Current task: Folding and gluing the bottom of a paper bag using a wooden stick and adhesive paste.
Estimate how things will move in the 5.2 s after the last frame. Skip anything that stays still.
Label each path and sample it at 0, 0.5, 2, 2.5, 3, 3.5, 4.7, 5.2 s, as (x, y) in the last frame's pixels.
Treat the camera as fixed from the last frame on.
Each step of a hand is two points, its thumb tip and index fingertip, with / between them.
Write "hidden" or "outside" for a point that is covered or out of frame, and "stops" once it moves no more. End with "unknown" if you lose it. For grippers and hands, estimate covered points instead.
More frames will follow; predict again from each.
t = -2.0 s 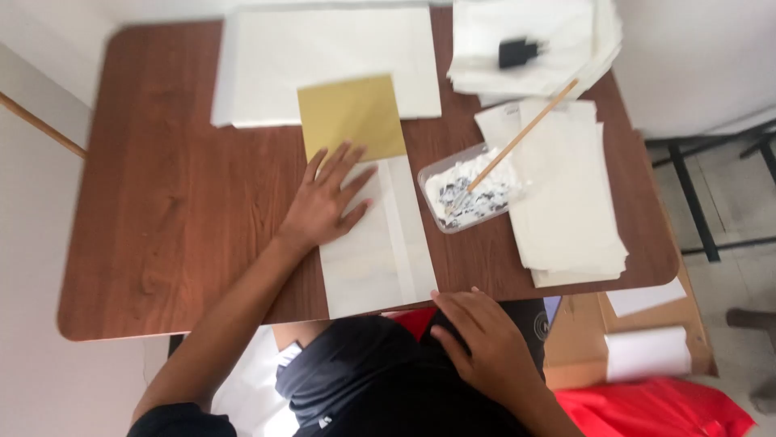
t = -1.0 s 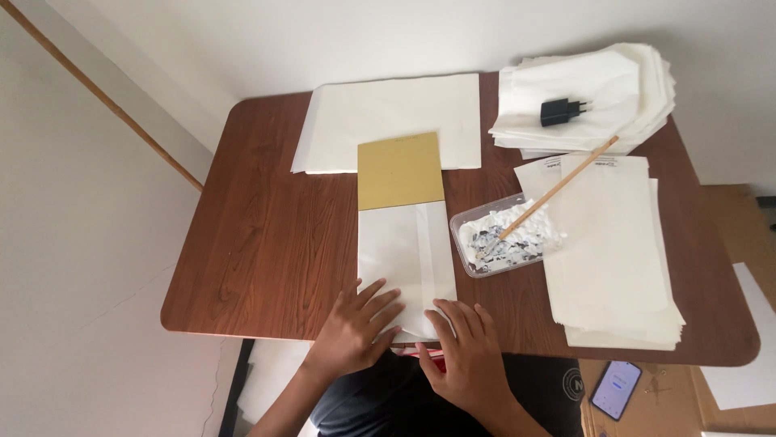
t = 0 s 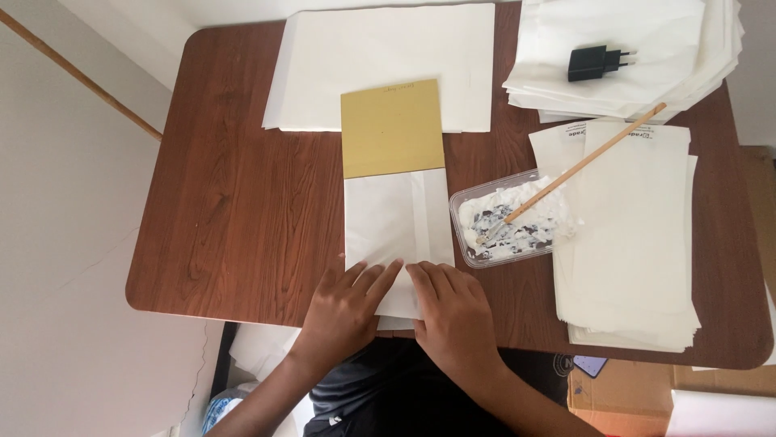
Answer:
white paper bag with yellow card insert: (398, 233) (390, 229) (374, 215) (379, 214) (380, 210) (381, 210) (384, 215) (385, 215)
left hand: (362, 301)/(397, 260) (363, 281)/(390, 226) (387, 225)/(389, 225) (390, 228)/(396, 224) (396, 226)/(396, 223) (384, 231)/(390, 217) (380, 216)/(378, 223) (386, 214)/(379, 218)
right hand: (428, 312)/(411, 266) (417, 278)/(401, 247) (407, 263)/(411, 236) (403, 262)/(416, 237) (412, 249)/(416, 229) (405, 232)/(407, 242) (393, 212)/(400, 222) (392, 208)/(396, 215)

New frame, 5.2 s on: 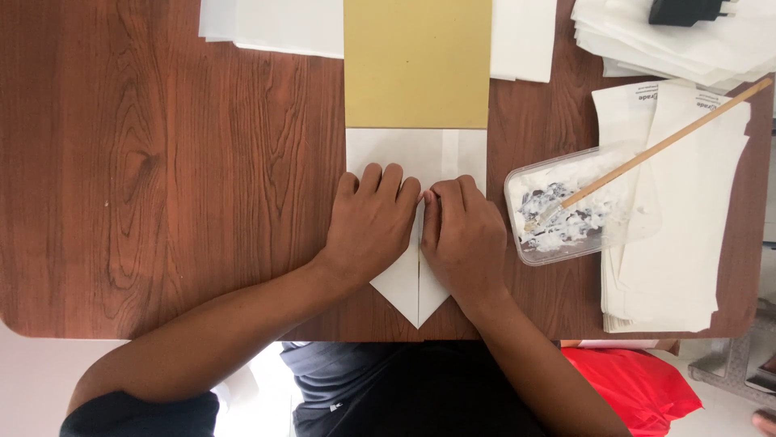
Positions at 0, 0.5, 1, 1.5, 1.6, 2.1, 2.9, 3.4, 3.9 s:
left hand: (413, 193)/(403, 198) (412, 196)/(411, 194) (404, 199)/(409, 195) (400, 223)/(404, 209) (401, 223)/(405, 209) (399, 228)/(405, 208) (418, 329)/(424, 188) (422, 336)/(425, 193) (426, 326)/(424, 195)
right hand: (431, 191)/(433, 198) (453, 196)/(446, 194) (439, 261)/(426, 229) (431, 259)/(416, 222) (432, 260)/(415, 219) (435, 262)/(417, 204) (407, 308)/(413, 211) (408, 341)/(412, 214) (427, 336)/(451, 246)

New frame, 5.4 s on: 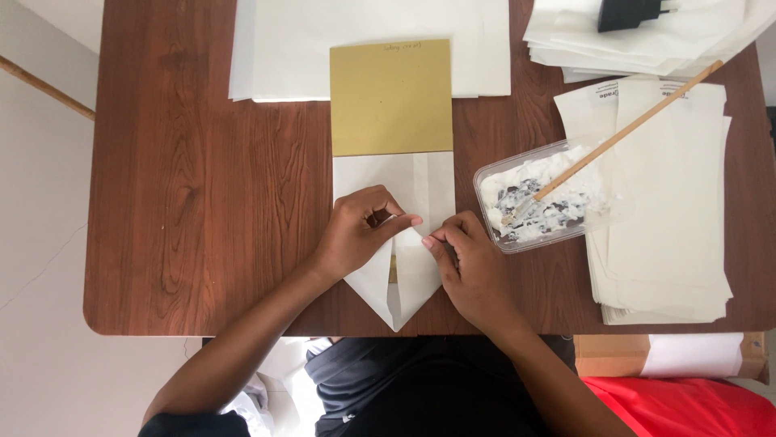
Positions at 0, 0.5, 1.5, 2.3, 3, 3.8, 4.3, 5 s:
long wooden glue stick: (616, 137) (616, 137) (616, 137) (616, 137) (623, 140) (760, 192) (756, 173) (698, 169)
left hand: (415, 219)/(405, 221) (416, 209)/(402, 215) (403, 311)/(389, 221) (404, 317)/(390, 221) (411, 299)/(394, 219) (412, 295)/(405, 224) (412, 294)/(403, 224) (410, 297)/(387, 226)
right hand: (431, 235)/(434, 247) (427, 229)/(432, 242) (405, 259)/(400, 223) (402, 277)/(406, 224) (596, 146)/(612, 160) (746, 178)/(722, 184) (759, 165)/(723, 175) (706, 160)/(679, 176)

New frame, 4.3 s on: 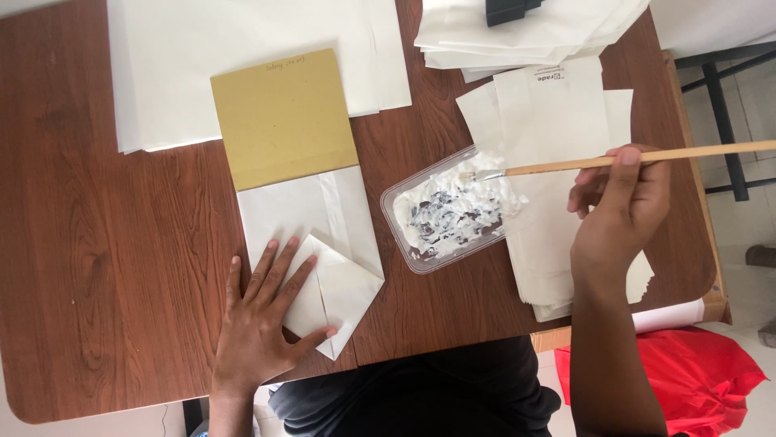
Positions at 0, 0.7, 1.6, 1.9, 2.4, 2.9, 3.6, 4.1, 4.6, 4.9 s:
white paper bag with yellow card insert: (310, 242) (310, 242) (305, 252) (307, 250) (307, 250) (309, 249) (297, 264) (278, 269) (268, 268) (270, 268)
long wooden glue stick: (637, 157) (589, 157) (600, 161) (597, 166) (592, 168) (605, 180) (567, 175) (389, 285) (351, 275) (355, 272)
left hand: (337, 326)/(313, 256) (337, 328)/(295, 262) (327, 325)/(286, 303) (319, 321)/(286, 302) (311, 319)/(288, 303) (312, 316)/(290, 302) (308, 332)/(285, 313) (295, 330)/(271, 323) (284, 330)/(264, 324) (286, 330)/(265, 322)
right hand: (636, 151)/(609, 162) (593, 148)/(574, 166) (593, 153)/(575, 165) (565, 163)/(554, 170) (594, 164)/(573, 173) (561, 174)/(560, 189) (590, 160)/(572, 170) (390, 275)/(389, 269) (360, 261)/(371, 260) (364, 255)/(380, 255)

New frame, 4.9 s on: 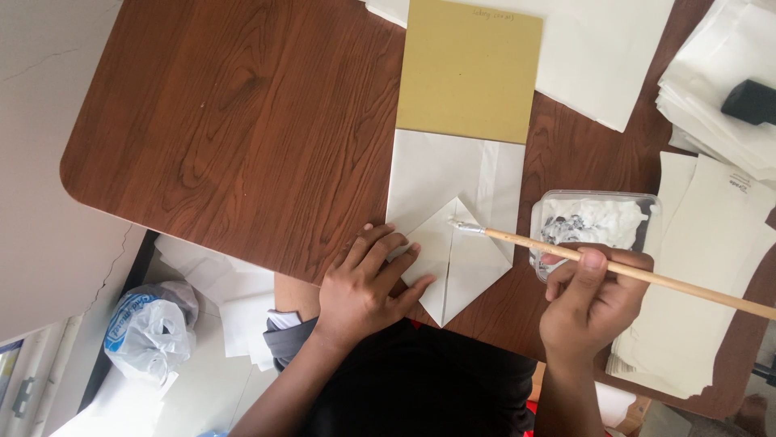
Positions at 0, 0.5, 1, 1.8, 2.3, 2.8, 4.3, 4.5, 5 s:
long wooden glue stick: (621, 269) (610, 279) (621, 317) (632, 311) (633, 312) (641, 294) (594, 321) (601, 309) (599, 325)
right hand: (598, 253)/(593, 259) (571, 258)/(569, 265) (584, 284)/(576, 290) (597, 280)/(572, 287) (579, 274)/(578, 277) (612, 264)/(601, 276) (549, 289)/(539, 290) (557, 277)/(545, 276) (559, 287)/(553, 284)

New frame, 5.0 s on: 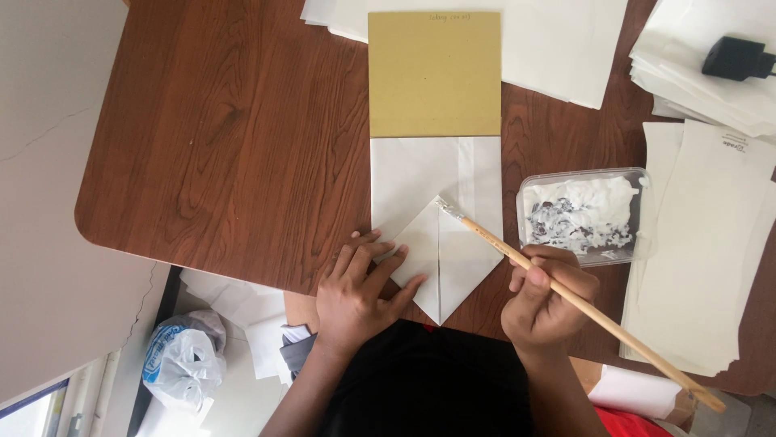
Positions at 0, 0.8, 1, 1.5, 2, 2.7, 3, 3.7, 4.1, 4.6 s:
long wooden glue stick: (580, 303) (597, 283) (600, 287) (727, 247) (703, 227) (656, 203) stops
left hand: (420, 272)/(405, 254) (420, 272)/(405, 253) (422, 271)/(405, 253) (415, 263)/(412, 257) (417, 257)/(414, 228) (405, 246)/(403, 228) (400, 245)/(399, 230) (398, 241)/(404, 226) (401, 238)/(407, 223) (398, 239)/(403, 235)
right hand: (538, 270)/(534, 269) (553, 254)/(545, 255) (559, 258)/(549, 257) (754, 232)/(736, 246) (690, 209)/(673, 246) (469, 261)/(462, 240) (458, 251)/(456, 228) (459, 243)/(454, 229) (459, 242)/(458, 240) (454, 244)/(452, 239)

